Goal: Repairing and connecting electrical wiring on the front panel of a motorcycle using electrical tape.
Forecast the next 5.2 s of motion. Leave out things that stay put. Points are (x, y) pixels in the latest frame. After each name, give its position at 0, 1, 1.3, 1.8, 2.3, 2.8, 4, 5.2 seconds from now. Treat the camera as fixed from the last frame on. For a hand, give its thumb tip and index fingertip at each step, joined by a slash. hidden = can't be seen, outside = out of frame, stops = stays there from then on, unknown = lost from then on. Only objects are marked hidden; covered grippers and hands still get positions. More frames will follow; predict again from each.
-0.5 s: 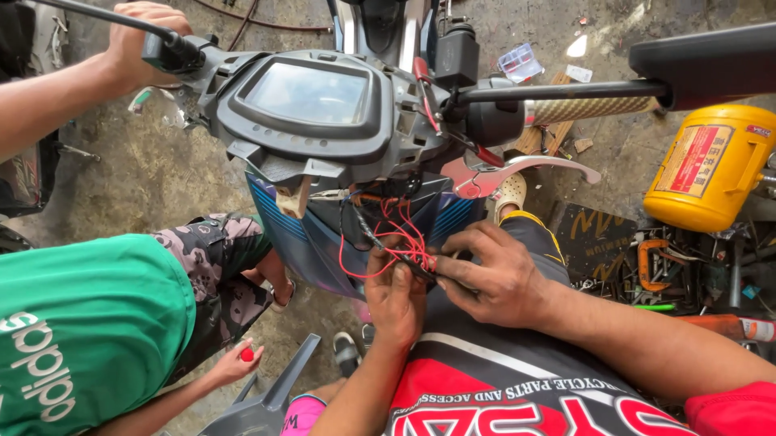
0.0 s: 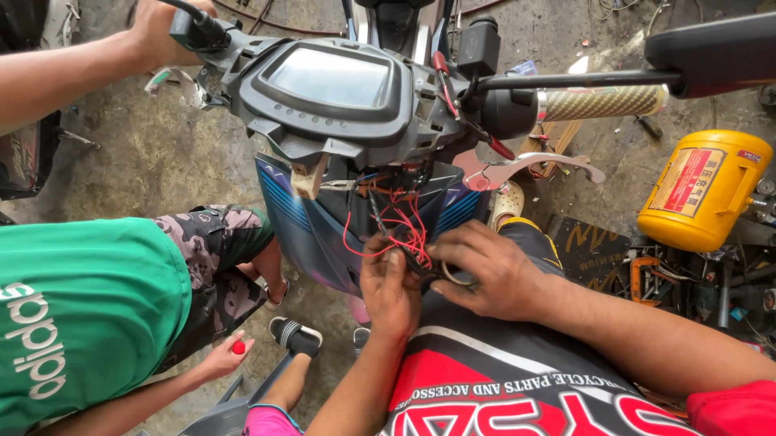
roll of black electrical tape: (456, 270) (429, 246) (419, 256) (428, 222) (425, 215) (413, 216) (414, 226) (429, 290)
bundle of red and black wires: (406, 239) (396, 239) (386, 235) (397, 235) (399, 233) (404, 234) (443, 239) (439, 243)
left hand: (396, 254)/(390, 239) (435, 279)/(400, 228) (402, 263)/(371, 228) (410, 262)/(395, 240) (405, 260)/(398, 238) (404, 264)/(400, 245) (408, 248)/(402, 206) (405, 284)/(423, 269)
right hand: (432, 279)/(431, 258) (412, 259)/(425, 255) (420, 280)/(429, 264) (418, 243)/(436, 229) (409, 236)/(428, 224) (417, 231)/(413, 217) (429, 233)/(415, 203) (426, 237)/(423, 232)

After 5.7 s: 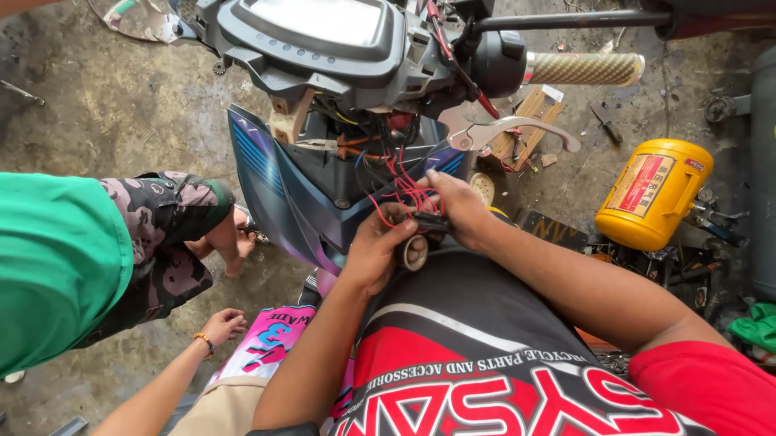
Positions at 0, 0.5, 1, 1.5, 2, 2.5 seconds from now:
roll of black electrical tape: (415, 252) (435, 230) (446, 235) (461, 215) (441, 212) (430, 235)
bundle of red and black wires: (416, 203) (407, 189) (410, 202) (402, 202) (391, 204) (381, 211)
left hand: (412, 223)/(411, 212) (422, 205)/(409, 201) (440, 249)/(433, 188) (430, 235)/(427, 205) (393, 225)/(404, 203) (379, 232)/(373, 212)
right hand: (433, 172)/(421, 183) (430, 264)/(434, 242) (434, 251)/(456, 257) (439, 232)/(471, 237) (423, 220)/(420, 195) (409, 250)/(410, 217)

